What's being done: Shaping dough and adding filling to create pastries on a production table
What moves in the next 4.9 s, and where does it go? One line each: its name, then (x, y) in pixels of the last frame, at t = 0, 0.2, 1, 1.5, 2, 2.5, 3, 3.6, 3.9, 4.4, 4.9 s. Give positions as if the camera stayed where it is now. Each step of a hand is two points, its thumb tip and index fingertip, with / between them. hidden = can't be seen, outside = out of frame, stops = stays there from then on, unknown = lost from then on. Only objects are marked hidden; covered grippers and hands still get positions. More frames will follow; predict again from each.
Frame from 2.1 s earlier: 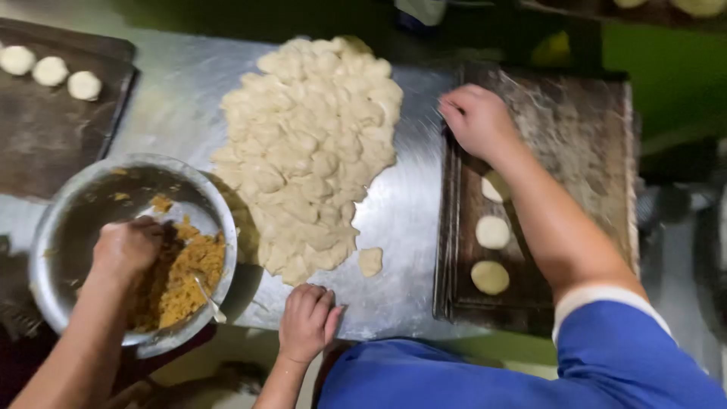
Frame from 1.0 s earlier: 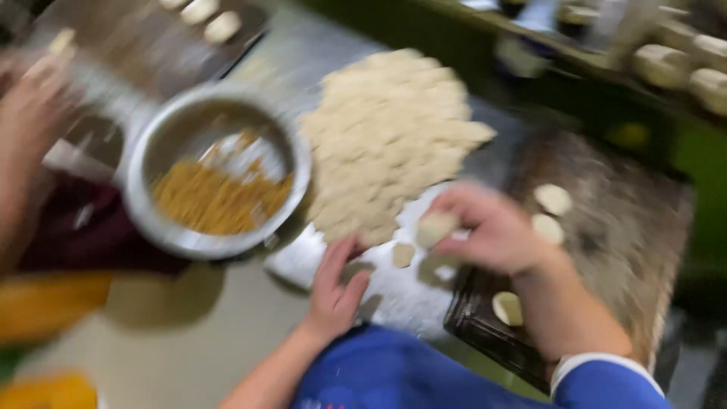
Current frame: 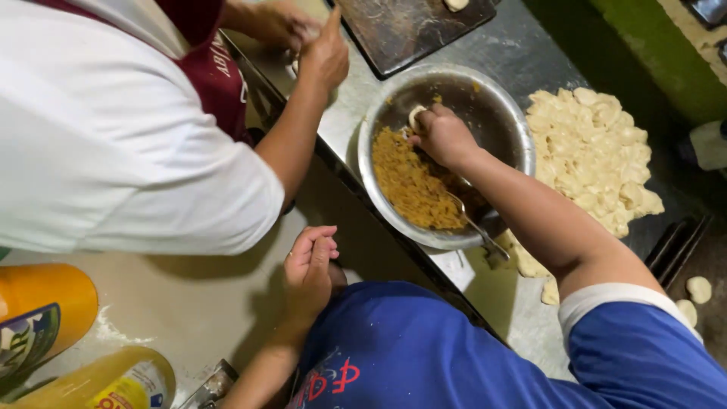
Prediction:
filled dough bun 1: (417, 117) (422, 114) (508, 195) (549, 300) (526, 312) (507, 306) (506, 306) (492, 304) (637, 312) outside (721, 253)
left hand: (324, 237)/(336, 231) (332, 224)/(343, 220) (521, 200)/(523, 186) (583, 326)/(584, 297) (549, 328)/(552, 307) (517, 320)/(515, 301) (508, 324)/(520, 308) (503, 310)/(510, 304) (514, 313)/(521, 307) (544, 309)/(545, 294) (540, 307)/(541, 291)
right hand: (410, 141)/(420, 121) (418, 124)/(425, 114) (531, 211)/(533, 191) (581, 308)/(584, 296) (549, 333)/(555, 313) (517, 332)/(526, 323) (516, 325)/(534, 312) (497, 309)/(515, 305) (661, 329)/(670, 322) (713, 233)/(712, 235) (647, 197)/(646, 189)

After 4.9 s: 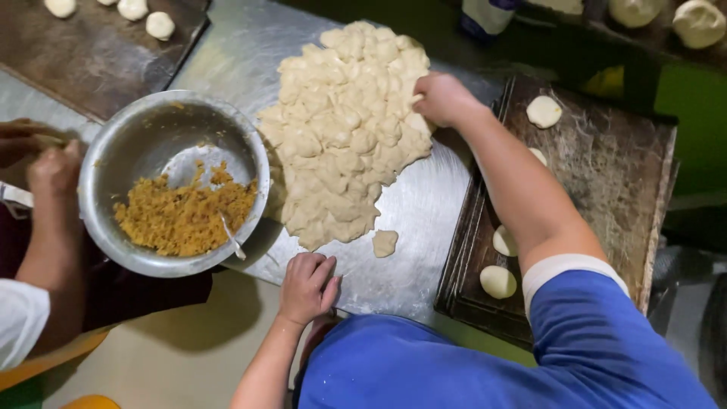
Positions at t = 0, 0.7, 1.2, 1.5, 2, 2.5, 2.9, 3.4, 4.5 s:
filled dough bun 2: (418, 100) (320, 240) (193, 257) (247, 136) (217, 163) (215, 133) (300, 205) (369, 265) (380, 267)
left hand: (337, 275)/(333, 258) (285, 283)/(271, 248) (65, 310)/(113, 260) (60, 291)/(52, 267) (70, 278)/(49, 259) (54, 272)/(22, 246) (232, 224)/(251, 207) (358, 276)/(361, 252) (342, 277)/(347, 269)
right hand: (415, 102)/(417, 94) (301, 253)/(289, 235) (150, 263)/(161, 258) (207, 162)/(219, 157) (181, 196)/(190, 175) (156, 147)/(167, 136) (268, 219)/(278, 202) (363, 290)/(367, 263) (374, 278)/(386, 269)

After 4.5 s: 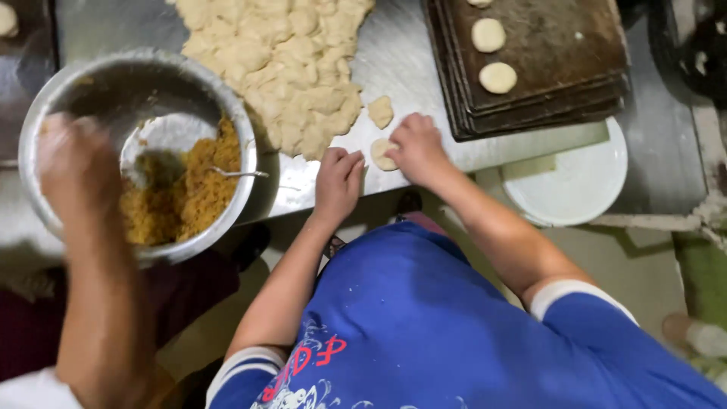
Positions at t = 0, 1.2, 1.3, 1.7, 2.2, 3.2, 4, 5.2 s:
filled dough bun 2: (384, 155) outside stops
filled dough bun 3: hidden outside outside outside outside (330, 196) (349, 186) (251, 287)
left hand: (361, 166)/(361, 158) (362, 148)/(352, 142) (361, 148)/(352, 142) (357, 153)/(348, 147) (450, 83)/(400, 46) (331, 205)/(321, 183) (358, 184)/(350, 184) (295, 303)/(207, 286)
right hand: (388, 155)/(393, 142) outside outside outside outside (389, 152)/(380, 124) (367, 182)/(338, 169) (266, 269)/(257, 267)

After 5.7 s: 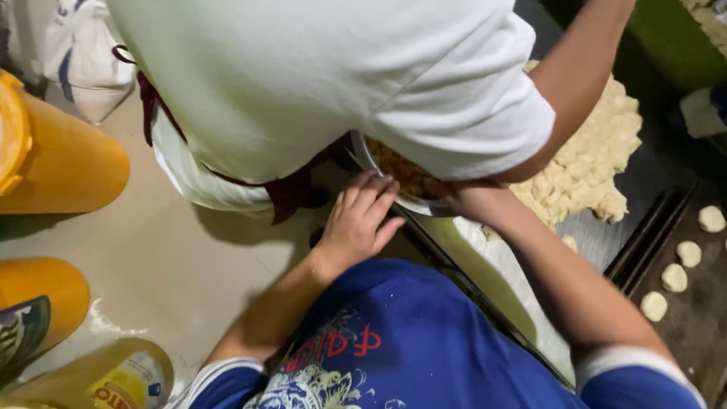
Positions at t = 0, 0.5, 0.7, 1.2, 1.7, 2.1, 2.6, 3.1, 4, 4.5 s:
filled dough bun 3: (431, 204) (430, 157) (429, 140) (523, 196) (539, 284) (518, 290) (506, 291) (507, 287) (666, 364) (658, 352)
filled dough bun 4: (570, 246) (570, 246) (570, 246) (570, 246) (570, 246) (570, 246) (570, 246) (570, 246) (596, 255) (624, 307)
left hand: (405, 221)/(399, 186) (401, 206)/(395, 176) (408, 214)/(402, 182) (553, 200)/(555, 186) (573, 304)/(583, 277) (566, 318)/(556, 297) (528, 305)/(533, 295) (529, 300)/(525, 293) (605, 265)/(602, 256) (645, 301)/(645, 287)
right hand: (434, 185)/(439, 177) (452, 132)/(435, 121) (427, 156)/(430, 135) (556, 211)/(557, 204) (591, 324)/(598, 304) (548, 335)/(570, 309) (530, 307)/(544, 300) (530, 307)/(539, 300) (707, 387)/(723, 400) (633, 316)/(638, 310)

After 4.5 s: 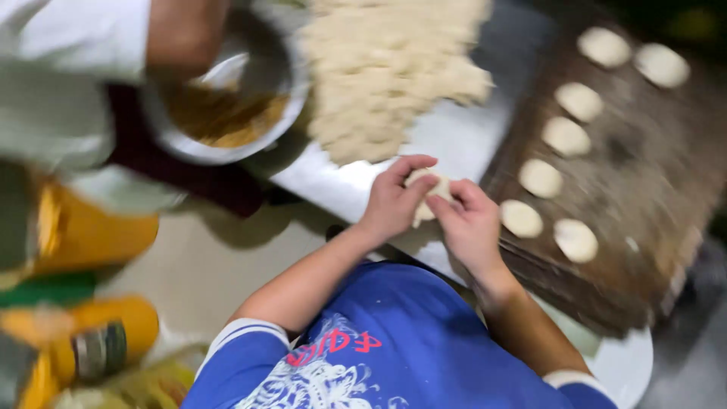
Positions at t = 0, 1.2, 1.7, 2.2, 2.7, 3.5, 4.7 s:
filled dough bun 4: (429, 191) (214, 91) (228, 57) (365, 155) (390, 217) (394, 212) (580, 191)
left hand: (433, 177)/(432, 162) (164, 143)/(150, 126) (150, 113)/(133, 85) (335, 154)/(335, 134) (380, 224)/(383, 212) (375, 215)/(379, 205) (375, 207)/(373, 188)
right hand: (429, 198)/(436, 190) (198, 109)/(206, 91) (202, 49)/(211, 41) (359, 151)/(362, 141) (384, 221)/(387, 203) (383, 218)/(389, 217) (549, 146)/(547, 144)

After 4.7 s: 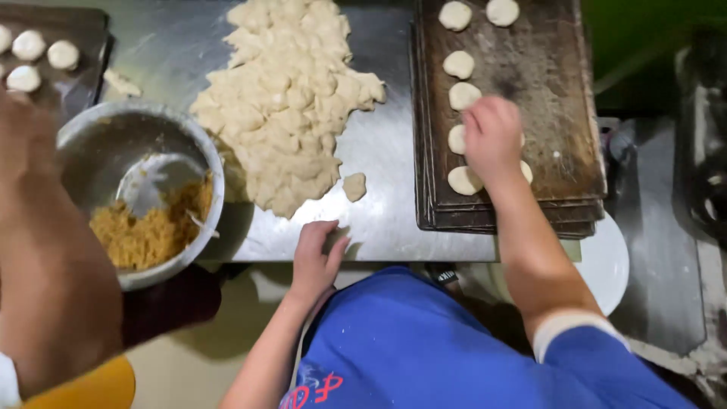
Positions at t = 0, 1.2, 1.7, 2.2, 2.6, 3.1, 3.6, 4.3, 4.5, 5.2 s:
filled dough bun 5: hidden outside (621, 51) (322, 222) (255, 264) (116, 199) (123, 186) (157, 189) (236, 194) (349, 244)
small elongated dough scrap: hidden hidden (409, 198) (381, 135) stops
left hand: (348, 239)/(337, 222) (388, 206)/(377, 184) (399, 204)/(397, 208) (317, 225)/(305, 219) (226, 273)/(220, 261) (94, 294)/(50, 294) (108, 286)/(51, 279) (129, 195)/(146, 177) (202, 204)/(209, 185) (345, 244)/(346, 238)
right hand: (464, 112)/(461, 110) outside (649, 59)/(691, 21) (322, 234)/(311, 208) (263, 267)/(255, 262) (108, 203)/(119, 197) (130, 199)/(128, 182) (157, 192)/(158, 171) (238, 187)/(239, 174) (350, 238)/(352, 233)

